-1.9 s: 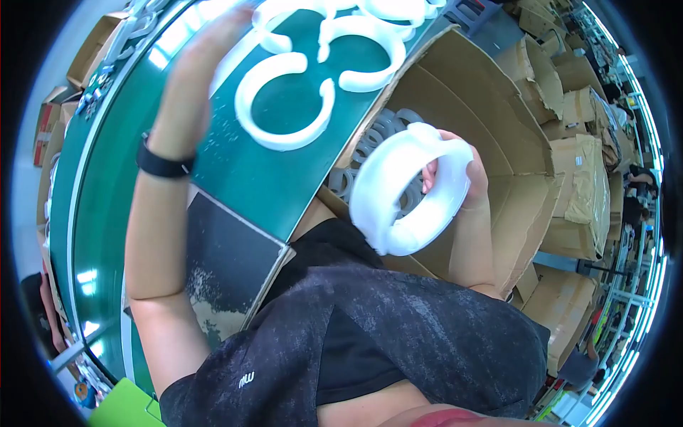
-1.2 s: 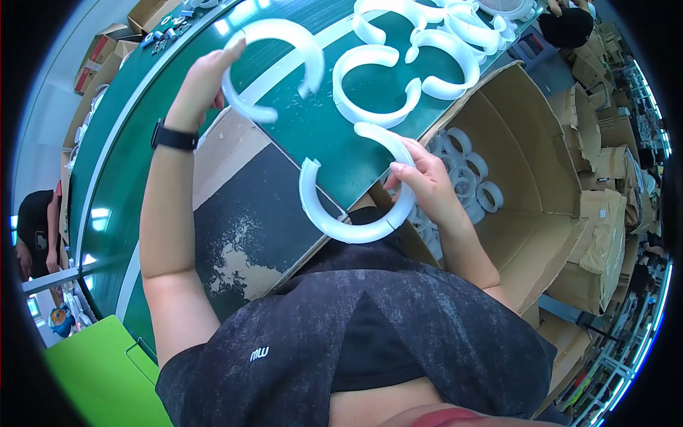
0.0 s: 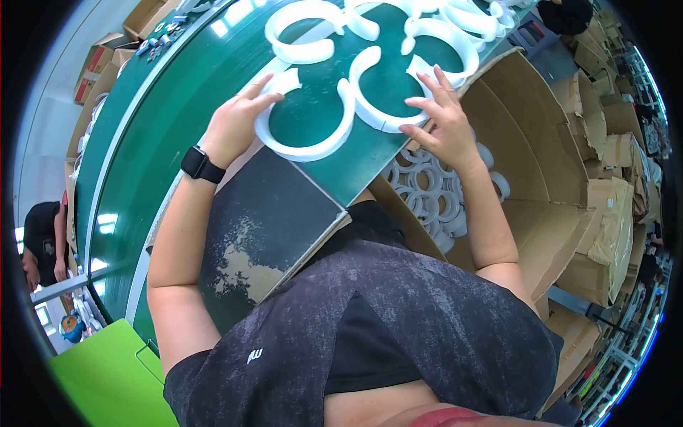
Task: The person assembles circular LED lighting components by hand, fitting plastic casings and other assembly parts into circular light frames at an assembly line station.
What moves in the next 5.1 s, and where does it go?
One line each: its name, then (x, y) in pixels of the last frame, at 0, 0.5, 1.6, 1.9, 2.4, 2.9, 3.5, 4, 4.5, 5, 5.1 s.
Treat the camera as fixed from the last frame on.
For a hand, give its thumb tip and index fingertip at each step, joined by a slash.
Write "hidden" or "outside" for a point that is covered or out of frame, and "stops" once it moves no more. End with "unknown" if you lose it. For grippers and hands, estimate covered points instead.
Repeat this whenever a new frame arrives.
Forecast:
white C-shaped plastic casing: (305, 114) (320, 93) stops
white C-shaped plastic casing: (391, 90) (410, 79) stops
white C-shaped plastic casing: hidden hidden hidden hidden (459, 190) (449, 206) (236, 221) (145, 197) (169, 227) (160, 229) (155, 204)
white C-shaped plastic casing: hidden hidden hidden hidden (459, 189) (449, 204) (250, 205) (180, 158) (197, 191) (196, 180) (194, 165)
white C-shaped plastic casing: hidden hidden hidden hidden (438, 188) (389, 243) (207, 242) (210, 237) stops
white C-shaped plastic casing: hidden hidden hidden hidden (438, 188) (389, 243) (207, 242) (210, 237) stops
left hand: (257, 118)/(276, 103) (235, 100)/(224, 76) (238, 99)/(227, 73) (246, 95)/(239, 67) (247, 83)/(240, 60) (327, 292)/(319, 212) (176, 236)/(172, 209) (123, 206)/(119, 167) (123, 221)/(138, 186) (109, 222)/(121, 186) (115, 220)/(122, 177)
right hand: (402, 129)/(412, 104) (479, 126)/(489, 119) (406, 208)/(415, 205) (410, 205)/(411, 206) (457, 181)/(458, 177) (425, 216)/(413, 189) (227, 229)/(221, 215) (155, 173)/(122, 157) (174, 197)/(153, 137) (171, 187)/(157, 138) (188, 139)/(183, 105)

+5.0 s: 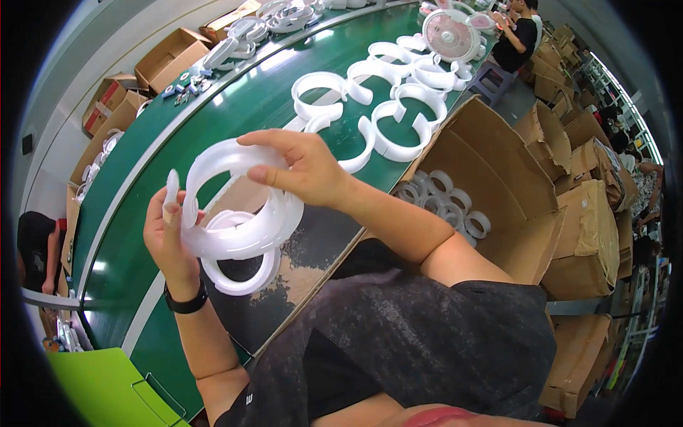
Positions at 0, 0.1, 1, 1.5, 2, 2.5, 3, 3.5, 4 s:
white C-shaped plastic casing: (235, 206) (228, 191) (191, 187) (263, 155) (356, 112) (365, 113) stops
white C-shaped plastic casing: (243, 196) (247, 181) (325, 213) (438, 75) (403, 82) stops
white C-shaped plastic casing: (240, 254) (240, 254) (240, 254) (240, 254) (240, 254) (240, 254) (245, 197) (261, 197) (214, 189)
white C-shaped plastic casing: (240, 254) (240, 254) (240, 254) (240, 254) (240, 254) (240, 254) (247, 195) (265, 194) (289, 230)
left hand: (170, 202)/(177, 184) (178, 200)/(181, 176) (148, 198)/(166, 184) (216, 147)/(232, 160) (342, 94)/(325, 113) (238, 146)/(232, 142) (166, 185)/(180, 174) (228, 180)/(230, 189) (163, 185)/(175, 180)
right hand: (252, 176)/(244, 141) (273, 144)/(263, 125) (344, 170)/(333, 165) (458, 71)/(453, 72) (418, 97)/(422, 82) (290, 258)/(268, 249) (274, 174)/(266, 176) (290, 148)/(280, 167) (315, 164)/(296, 154)

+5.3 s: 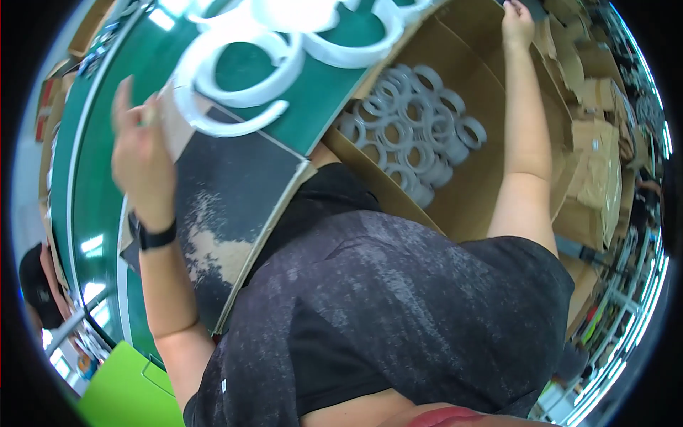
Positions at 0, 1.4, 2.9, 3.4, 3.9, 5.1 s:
nested white plastic ring casings: hidden hidden (142, 250) (142, 259) (133, 262) (126, 287)
nested white plastic ring casings: hidden hidden (184, 239) (196, 234) (196, 234) (70, 147)
nested white plastic ring casings: hidden hidden (117, 213) (125, 153) (77, 98) (76, 99)
left hand: (159, 113)/(147, 86) (254, 251)/(262, 220) (114, 262)/(119, 243) (122, 268)/(123, 250) (117, 275)/(119, 259) (112, 298)/(112, 286)
right hand: (502, 3)/(507, 1) (385, 115)/(396, 108) (158, 228)/(137, 221) (152, 136)/(147, 140) (83, 105)/(83, 101) (67, 144)/(70, 127)

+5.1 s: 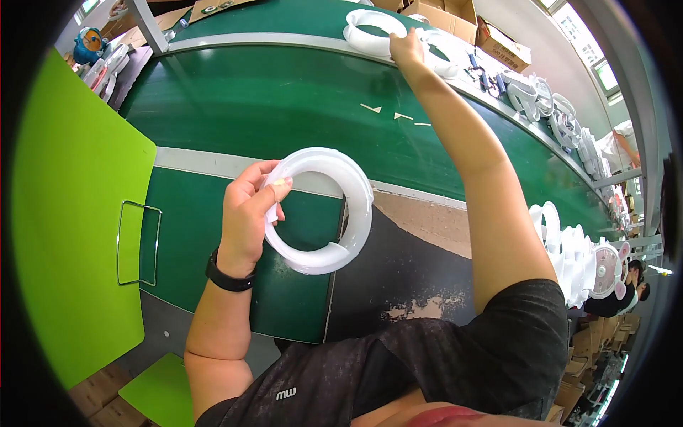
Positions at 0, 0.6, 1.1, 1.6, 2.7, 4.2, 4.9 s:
nested white plastic ring casings: (317, 210) (330, 213) hidden hidden (331, 212) (339, 86) (455, 12)
nested white plastic ring casings: (376, 34) (376, 33) (376, 33) (386, 39) (443, 19) (442, 26) (442, 26)
nested white plastic ring casings: (442, 52) (429, 38) (437, 39) stops
left hand: (284, 179)/(287, 165) (300, 189)/(300, 172) unknown
right hand: (392, 38)/(404, 38) (416, 46)/(428, 42) (431, 48)/(448, 46) (380, 53)/(385, 44) (448, 26)/(447, 20) (368, 107)/(352, 97) (448, 14)/(449, 8)

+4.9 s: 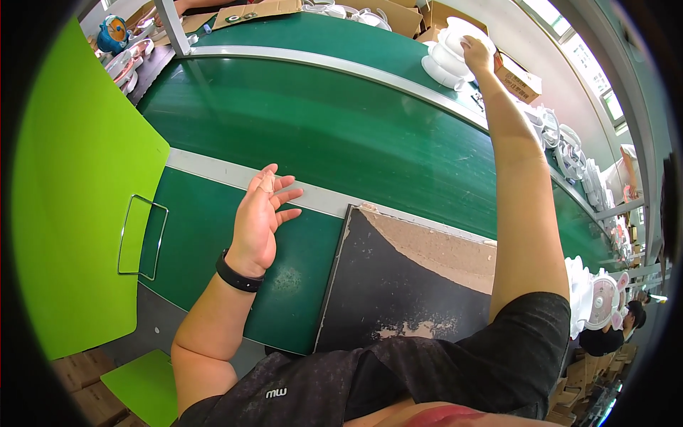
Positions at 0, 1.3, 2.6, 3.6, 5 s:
nested white plastic ring casings: (467, 41) (559, 161) hidden hidden hidden
white C-shaped plastic casing: hidden hidden hidden (414, 356) (448, 382)
white C-shaped plastic casing: hidden hidden hidden (414, 356) (459, 360)
left hand: (264, 172)/(277, 166) (417, 299)/(433, 280) (439, 288)/(435, 257) (448, 280)/(453, 250) (451, 368)/(458, 361)
right hand: (461, 42)/(462, 36) (509, 380)/(514, 376) (429, 370)/(427, 379) (407, 354)/(407, 355) (467, 387)/(465, 380)

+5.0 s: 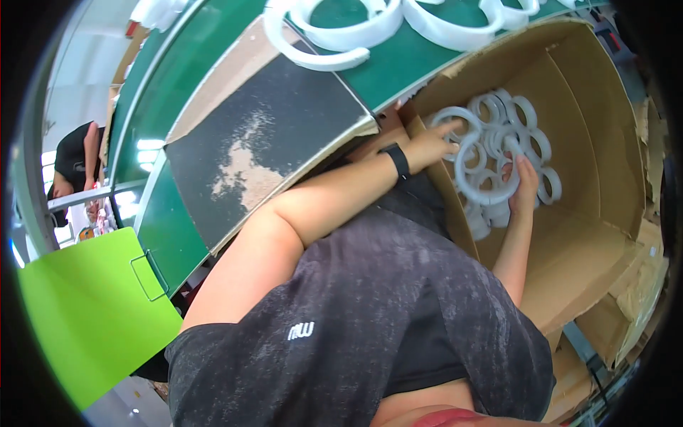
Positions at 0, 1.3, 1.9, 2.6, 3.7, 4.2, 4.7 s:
white C-shaped plastic casing: hidden (458, 173) (471, 150) (443, 119) hidden hidden hidden
white C-shaped plastic casing: hidden (458, 173) (473, 150) (487, 177) hidden hidden hidden
nested white plastic ring casings: hidden hidden hidden hidden (477, 173) (481, 145) (485, 143)
left hand: (454, 149)/(460, 134) (430, 124)/(426, 120) (462, 124)/(460, 122) (432, 115)/(424, 112) (440, 128)/(433, 120) (467, 130)/(463, 131) (471, 122)/(460, 129)
right hand: (516, 159)/(509, 151) (481, 158)/(470, 163) (511, 144)/(492, 133) (500, 175)/(498, 179) (486, 161)/(482, 163) (515, 135)/(502, 123) (518, 132)/(507, 132)

